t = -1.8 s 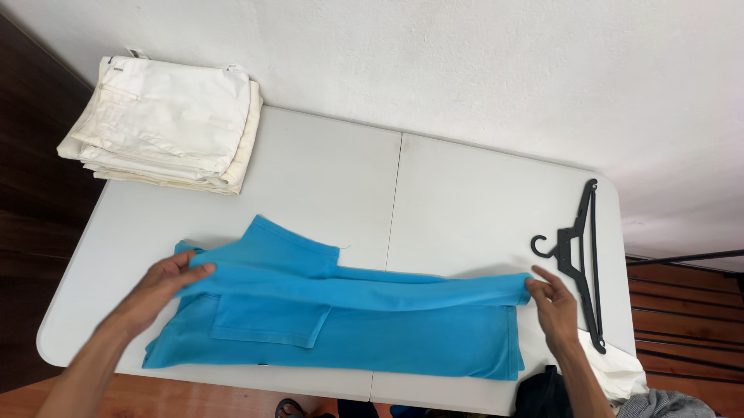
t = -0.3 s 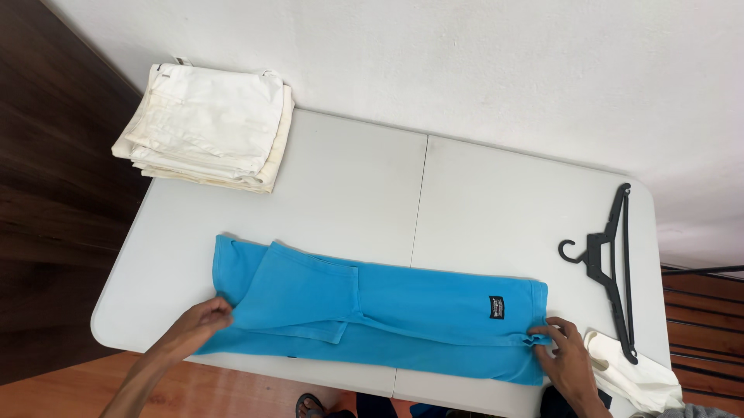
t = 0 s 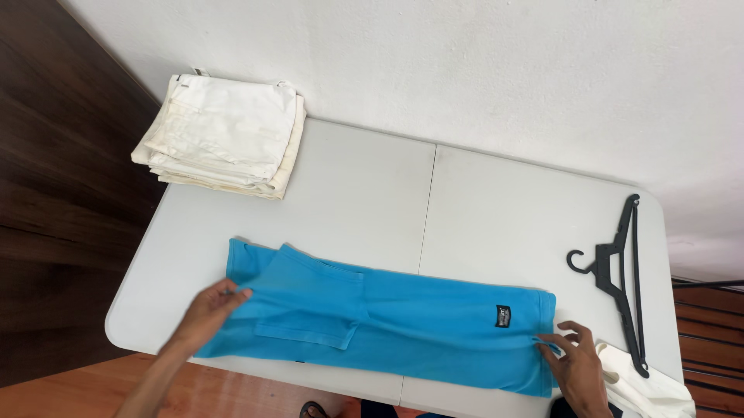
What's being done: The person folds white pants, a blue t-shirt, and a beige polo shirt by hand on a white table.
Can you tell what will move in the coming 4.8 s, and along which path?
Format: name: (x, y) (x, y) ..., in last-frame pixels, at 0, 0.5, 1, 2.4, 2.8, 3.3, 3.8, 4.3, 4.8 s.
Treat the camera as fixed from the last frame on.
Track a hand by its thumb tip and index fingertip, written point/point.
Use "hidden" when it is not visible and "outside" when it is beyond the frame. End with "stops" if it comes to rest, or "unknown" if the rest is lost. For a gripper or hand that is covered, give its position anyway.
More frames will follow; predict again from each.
left hand: (253, 297)/(247, 307) (258, 309)/(245, 319) (270, 282)/(259, 287) (270, 294)/(251, 272) (321, 321)/(343, 290) (288, 324)/(337, 298) (316, 289)/(317, 258) (309, 280)/(301, 247) (337, 311)/(333, 276)
right hand: (536, 345)/(538, 333) (532, 345)/(540, 332) (535, 299)/(546, 308) (344, 327)/(347, 282) (458, 329)/(432, 293) (549, 376)/(527, 332) (360, 312)/(365, 280) (454, 310)/(473, 285) (519, 336)/(561, 345)

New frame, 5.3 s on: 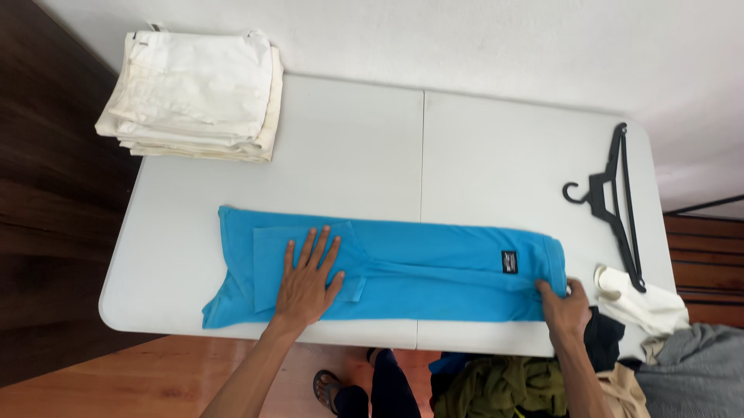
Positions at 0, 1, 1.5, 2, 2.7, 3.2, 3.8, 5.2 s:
blue t-shirt: (386, 271) (311, 269) (298, 266) (305, 267) (229, 265) (259, 269) (247, 266) (104, 259)
left hand: (342, 273)/(335, 238) (253, 282)/(245, 260) (304, 259)/(298, 227) (282, 264)/(269, 230) (239, 254)/(246, 245) (257, 249)/(251, 231) (262, 257)/(259, 227) (160, 272)/(110, 215)
right hand: (535, 284)/(557, 287) (380, 311)/(388, 271) (327, 263)/(339, 230) (394, 262)/(427, 255) (253, 285)/(269, 240) (325, 311)/(335, 277) (273, 256)/(282, 226) (140, 241)/(131, 194)

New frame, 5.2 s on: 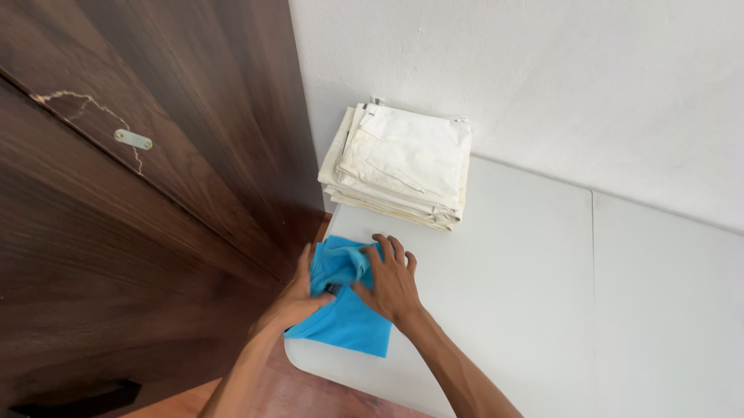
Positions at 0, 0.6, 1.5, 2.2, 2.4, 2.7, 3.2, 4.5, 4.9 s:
blue t-shirt: (344, 297) (350, 286) (372, 298) hidden hidden hidden hidden hidden hidden
left hand: (336, 308)/(309, 243) (333, 292)/(310, 235) (537, 401)/(546, 395) outside outside outside outside unknown
right hand: (350, 282)/(359, 239) (374, 272)/(408, 260) outside outside outside outside outside unknown

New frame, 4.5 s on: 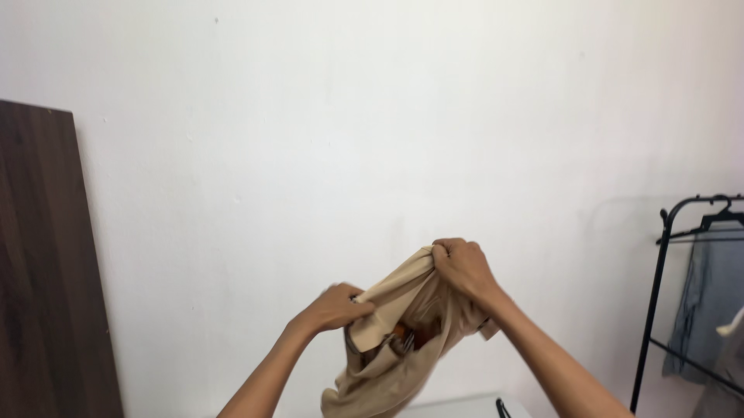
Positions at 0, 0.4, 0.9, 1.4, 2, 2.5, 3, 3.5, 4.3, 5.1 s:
beige polo shirt: (401, 337) (381, 335) (348, 316) (373, 322) (356, 347) (340, 359) (299, 370) (302, 368) (280, 374) (272, 382)
left hand: (372, 319)/(363, 313) (305, 331)/(305, 326) (283, 251)/(282, 235) (290, 220)/(294, 229) (312, 269)/(300, 271) (337, 267)/(334, 282) (302, 290)/(278, 294) (285, 296)/(266, 308) (283, 293)/(272, 304) (281, 311)/(279, 315)
right hand: (440, 250)/(434, 267) (442, 236)/(428, 244) (443, 225)/(435, 239) (444, 241)/(442, 252) (440, 254)/(436, 262) (374, 338)/(373, 327) (339, 337)/(330, 346) (348, 303)/(348, 312) (335, 315)/(329, 322) (329, 335)/(325, 326)

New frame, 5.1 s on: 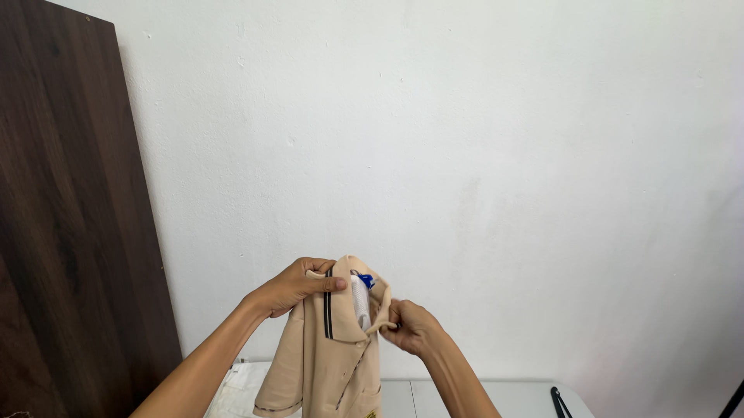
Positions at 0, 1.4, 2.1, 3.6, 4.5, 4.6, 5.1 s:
beige polo shirt: (331, 360) (333, 359) (379, 368) outside outside outside outside
left hand: (344, 285)/(340, 288) (330, 250)/(315, 260) (299, 298)/(298, 293) outside outside outside outside
right hand: (389, 314)/(384, 303) (383, 295)/(377, 287) (420, 334)/(426, 322) outside outside outside outside

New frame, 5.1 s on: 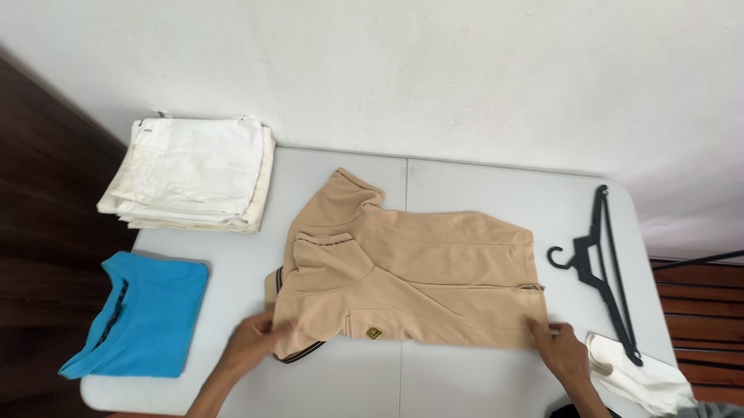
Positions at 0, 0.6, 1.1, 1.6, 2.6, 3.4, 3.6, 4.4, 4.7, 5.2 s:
beige polo shirt: (407, 276) (403, 290) (400, 295) (405, 299) (398, 305) (401, 284) (398, 281) (399, 286) (397, 286) (389, 289)
left hand: (287, 316)/(283, 318) (256, 349)/(266, 338) (275, 355)/(260, 369) (275, 357)/(263, 369) (304, 319)/(272, 290) (360, 261)/(343, 226) (397, 269)/(393, 234) (383, 261)/(380, 228) (381, 263)/(379, 230) (318, 228)/(289, 213)
right hand: (525, 319)/(554, 328) (556, 333)/(560, 345) (547, 355)/(558, 359) (545, 355)/(557, 360) (374, 319)/(385, 295) (507, 256)/(533, 241) (444, 261)/(457, 235) (519, 245)/(526, 231) (478, 253)/(490, 228) (384, 240)/(389, 215)

